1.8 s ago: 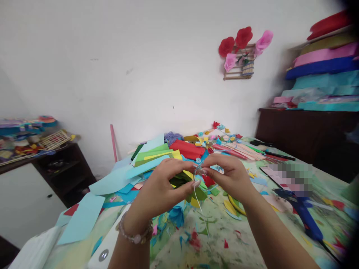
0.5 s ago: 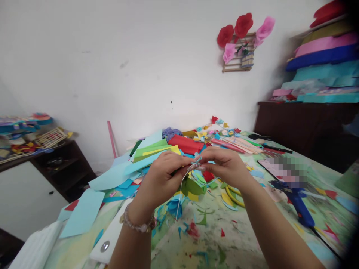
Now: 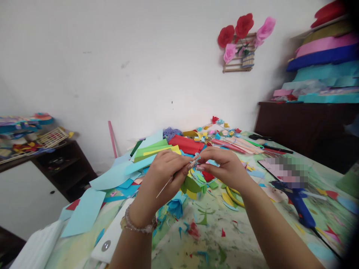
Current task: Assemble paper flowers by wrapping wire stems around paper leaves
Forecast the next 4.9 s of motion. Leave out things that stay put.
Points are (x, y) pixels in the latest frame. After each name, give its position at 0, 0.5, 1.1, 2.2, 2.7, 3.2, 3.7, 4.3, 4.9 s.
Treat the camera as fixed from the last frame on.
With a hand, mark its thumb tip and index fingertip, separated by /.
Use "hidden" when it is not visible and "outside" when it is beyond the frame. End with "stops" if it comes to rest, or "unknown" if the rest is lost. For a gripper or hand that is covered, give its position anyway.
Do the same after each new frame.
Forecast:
paper flower garland with wire stems and green leaves: (192, 182) (196, 182) (201, 185) (198, 186) (199, 186) (200, 183) (201, 184) (191, 180) (182, 176)
left hand: (192, 166)/(197, 166) (197, 171)/(203, 167) (200, 173)/(205, 170) (193, 170)/(198, 169) (193, 169)/(192, 158) (193, 170)/(198, 155) (193, 170)/(201, 154) (188, 185)/(193, 162) (137, 181)/(146, 189)
right hand: (198, 166)/(195, 164) (198, 166)/(196, 163) (202, 164)/(199, 163) (201, 169)/(196, 168) (200, 167)/(198, 168) (200, 168)/(200, 170) (199, 165)/(203, 172) (195, 165)/(195, 167) (187, 161)/(187, 163)

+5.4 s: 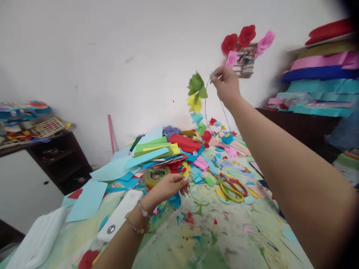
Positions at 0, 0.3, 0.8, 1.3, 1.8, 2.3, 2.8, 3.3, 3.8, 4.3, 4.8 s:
paper flower garland with wire stems and green leaves: (201, 105) (184, 154) (184, 201) (188, 196) (188, 187) (179, 164) (175, 177) (174, 188) stops
left hand: (191, 178)/(188, 190) (169, 207)/(167, 220) (173, 199)/(188, 208) (194, 206)/(194, 205) (200, 206)/(196, 197) (189, 179)/(187, 172) (180, 186)/(177, 184) (170, 235)/(169, 226) (192, 214)/(193, 212) (194, 217)/(197, 213) (193, 215)/(197, 212)
right hand: (230, 71)/(232, 92) (203, 160)/(196, 163) (202, 246)/(202, 242) (206, 240)/(206, 236) (201, 219)/(199, 216) (196, 193)/(190, 189) (190, 201)/(185, 200) (194, 206)/(188, 204) (195, 206)/(188, 199) (189, 211)/(197, 217) (189, 210)/(194, 217)

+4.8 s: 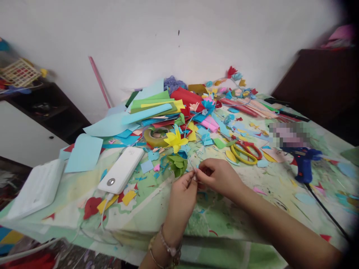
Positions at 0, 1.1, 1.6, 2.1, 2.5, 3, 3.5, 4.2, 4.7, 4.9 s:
paper flower garland with wire stems and green leaves: (181, 146) (180, 144) (184, 141) (188, 137) (185, 140) (182, 144) (186, 146) (196, 145) stops
left hand: (200, 176)/(204, 173) (198, 171)/(202, 177) (202, 171)/(205, 176) (204, 170)/(202, 185) (203, 172)/(201, 188) (209, 174)/(209, 181) (209, 172)/(202, 187) (217, 180)/(210, 187) (218, 178)/(212, 184) (215, 177)/(209, 188)
right hand: (197, 171)/(201, 177) (198, 161)/(198, 170) (197, 163)/(200, 168) (201, 165)/(198, 167) (202, 164)/(197, 169) (200, 166)/(196, 171) (203, 168)/(202, 177) (208, 174)/(207, 178) (216, 172)/(204, 174) (214, 171)/(205, 176)

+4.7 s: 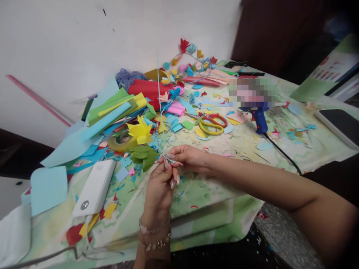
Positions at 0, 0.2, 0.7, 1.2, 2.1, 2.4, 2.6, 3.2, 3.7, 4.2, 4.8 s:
paper flower garland with wire stems and green leaves: (147, 138) (145, 139) (148, 138) (146, 142) (151, 145) (153, 143) (155, 142) (145, 137) (150, 137) (146, 135) (145, 136)
left hand: (176, 162)/(176, 168) (174, 162)/(174, 173) (177, 160)/(179, 163) (176, 159)/(183, 163) (181, 164)/(190, 171) (183, 166)/(190, 173) (188, 168)/(192, 171) (169, 160)/(174, 165) (172, 158)/(172, 161) (169, 157)/(169, 160) (170, 155)/(170, 159)
right hand: (170, 158)/(166, 163) (168, 157)/(166, 164) (170, 162)/(175, 159) (176, 143)/(175, 144) (176, 158)/(180, 163) (179, 159)/(182, 163) (181, 160)/(183, 163) (181, 159)/(187, 166) (178, 159)/(185, 163) (174, 158)/(184, 161) (173, 158)/(181, 160)

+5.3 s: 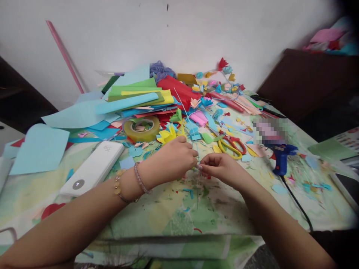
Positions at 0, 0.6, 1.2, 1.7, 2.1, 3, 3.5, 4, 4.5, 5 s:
paper flower garland with wire stems and green leaves: (171, 135) (173, 133) (170, 131) (170, 132) (171, 134) (165, 135) (201, 155) (208, 160) (205, 161) (203, 161)
right hand: (195, 169)/(200, 172) (197, 166)/(201, 175) (200, 159)/(199, 166) (197, 171)/(198, 163) (206, 160)/(204, 155) (207, 155)/(207, 151) (221, 146)/(223, 137) (224, 150)/(223, 141) (220, 151)/(218, 140) (218, 152)/(216, 141)

